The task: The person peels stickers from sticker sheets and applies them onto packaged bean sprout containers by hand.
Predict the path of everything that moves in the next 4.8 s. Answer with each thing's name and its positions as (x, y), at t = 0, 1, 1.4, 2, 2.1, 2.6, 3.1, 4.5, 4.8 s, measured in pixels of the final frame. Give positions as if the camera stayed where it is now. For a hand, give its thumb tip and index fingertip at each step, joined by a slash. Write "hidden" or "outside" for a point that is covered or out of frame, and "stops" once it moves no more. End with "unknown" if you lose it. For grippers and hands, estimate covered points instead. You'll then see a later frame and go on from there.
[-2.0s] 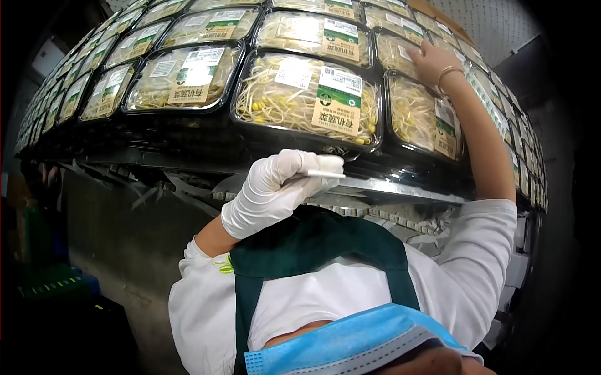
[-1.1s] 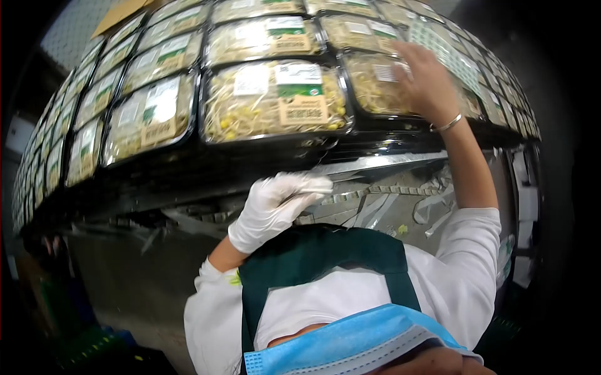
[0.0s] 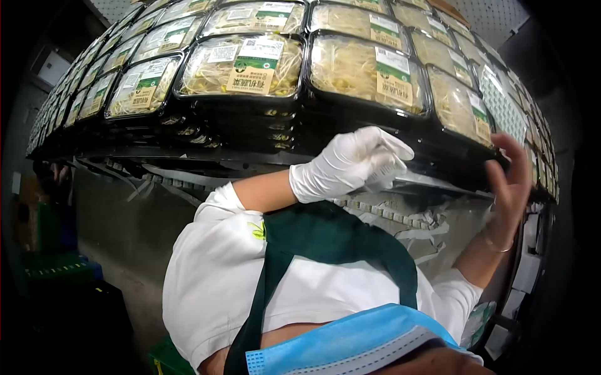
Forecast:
small stack of white printed labels: (387, 169) (257, 146) (243, 127) (211, 106) (208, 113) (189, 113) (192, 118) (326, 126) (347, 106)
left hand: (392, 160)/(403, 156) (261, 136)/(262, 128) (246, 132)/(248, 121) (213, 114)/(211, 102) (210, 112)/(210, 100) (187, 111)/(194, 96) (195, 122)/(199, 103) (320, 132)/(330, 120) (345, 109)/(348, 104)
right hand: (480, 160)/(495, 133) (269, 123)/(266, 104) (337, 10)/(345, 7) (251, 15)/(250, 10) outside outside outside outside (373, 25)/(348, 7)

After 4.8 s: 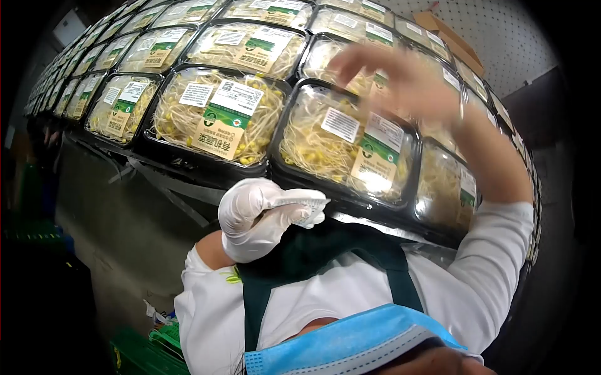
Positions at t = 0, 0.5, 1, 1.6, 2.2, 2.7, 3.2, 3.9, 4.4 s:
small stack of white printed labels: (308, 203) (314, 201) (343, 237) (341, 234) (356, 253) (411, 310) (291, 254) (307, 218) (64, 135)
left hand: (304, 207)/(310, 201) (318, 202)/(322, 189) (341, 235)/(352, 231) (334, 231)/(352, 216) (353, 252)/(356, 245) (410, 311)/(417, 313) (297, 248)/(306, 242) (308, 206)/(308, 209) (281, 219)/(265, 210)
right hand: (367, 106)/(347, 65) (426, 57)/(431, 56) (373, 222)/(373, 188) (457, 112)/(460, 111) (412, 246)/(425, 226) (469, 180)/(471, 182) (464, 183)/(472, 171) (479, 267)/(492, 256) (506, 218)/(518, 205)

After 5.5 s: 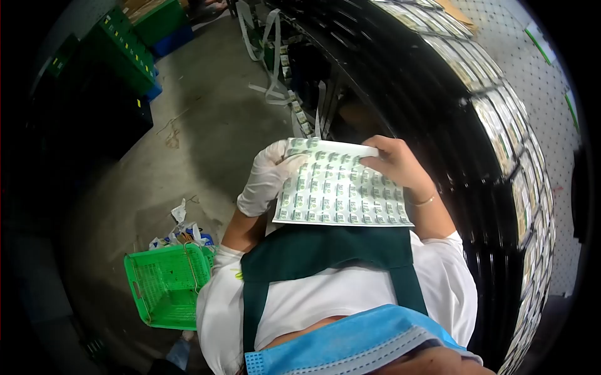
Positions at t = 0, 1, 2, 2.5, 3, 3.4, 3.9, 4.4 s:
sheet of round green stickers: (342, 184) (301, 14) outside outside outside outside outside outside
left hand: (303, 155)/(306, 150) (299, 13)/(302, 13) outside outside/(313, 1) outside outside outside outside
right hand: (363, 159)/(362, 150) outside outside outside outside outside outside outside

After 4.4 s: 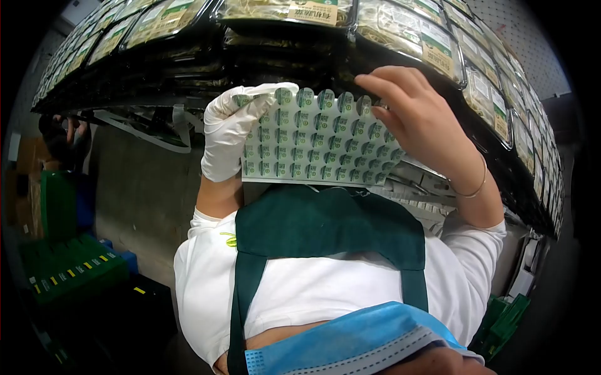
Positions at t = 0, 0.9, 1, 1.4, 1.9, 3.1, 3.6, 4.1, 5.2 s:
sheet of round green stickers: (319, 139) (273, 105) (273, 104) (263, 108) (260, 110) (333, 135) (401, 182) (410, 216) (403, 198)
left hand: (264, 98)/(268, 91) (219, 99)/(217, 94) (216, 100)/(214, 99) (208, 108)/(205, 105) (205, 105)/(205, 100) (266, 124)/(267, 115) (375, 144)/(378, 142) (382, 181)/(383, 177) (375, 164)/(376, 162)
right hand: (384, 106)/(372, 83) outside outside outside outside (471, 24)/(476, 18) (423, 152)/(421, 128) (460, 184)/(460, 186) (504, 108)/(521, 87)

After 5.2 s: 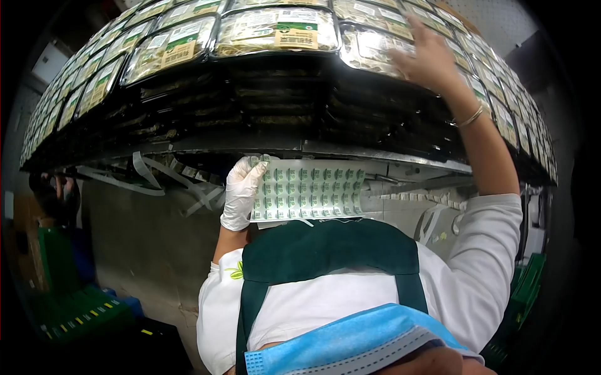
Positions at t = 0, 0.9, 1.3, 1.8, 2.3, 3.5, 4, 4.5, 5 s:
sheet of round green stickers: (308, 190) (408, 162) (418, 155) (411, 162) (376, 139) (419, 181) (425, 203) (465, 176) (449, 171)
left hand: (263, 165)/(265, 163) (376, 138)/(378, 138) (407, 130)/(406, 126) (390, 151)/(390, 147) (347, 136)/(349, 132) (360, 167)/(358, 160) (387, 191)/(382, 182) (450, 160)/(449, 156) (429, 155)/(428, 154)
right hand: (404, 49)/(414, 15) (429, 36)/(433, 40) (450, 76)/(445, 62) (431, 40)/(430, 35) (424, 13)/(431, 4) (455, 162)/(461, 141) (457, 177)/(457, 174) (487, 163)/(487, 155) (507, 152)/(512, 140)

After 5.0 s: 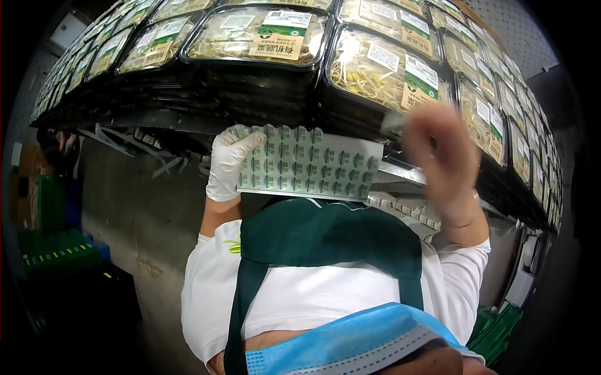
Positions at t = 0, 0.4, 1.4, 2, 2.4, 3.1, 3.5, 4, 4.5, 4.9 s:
sheet of round green stickers: (308, 164) (301, 165) (298, 157) (291, 157) (294, 164) (394, 210) (430, 198) (431, 195) (426, 189) (425, 181)
left hand: (263, 137)/(256, 136) (263, 138)/(258, 136) (250, 144)/(249, 138) (241, 156)/(239, 155) (244, 166)/(246, 160) (378, 177)/(381, 173) (409, 169)/(411, 164) (405, 166)/(408, 164) (402, 166)/(401, 166) (396, 164)/(398, 163)
right hand: (404, 138)/(411, 109) (407, 72)/(415, 23) (419, 0)/outside outside outside (418, 185)/(411, 171) (471, 183)/(474, 174) (494, 113)/(510, 87) (490, 77)/(503, 59) (476, 43)/(484, 33)

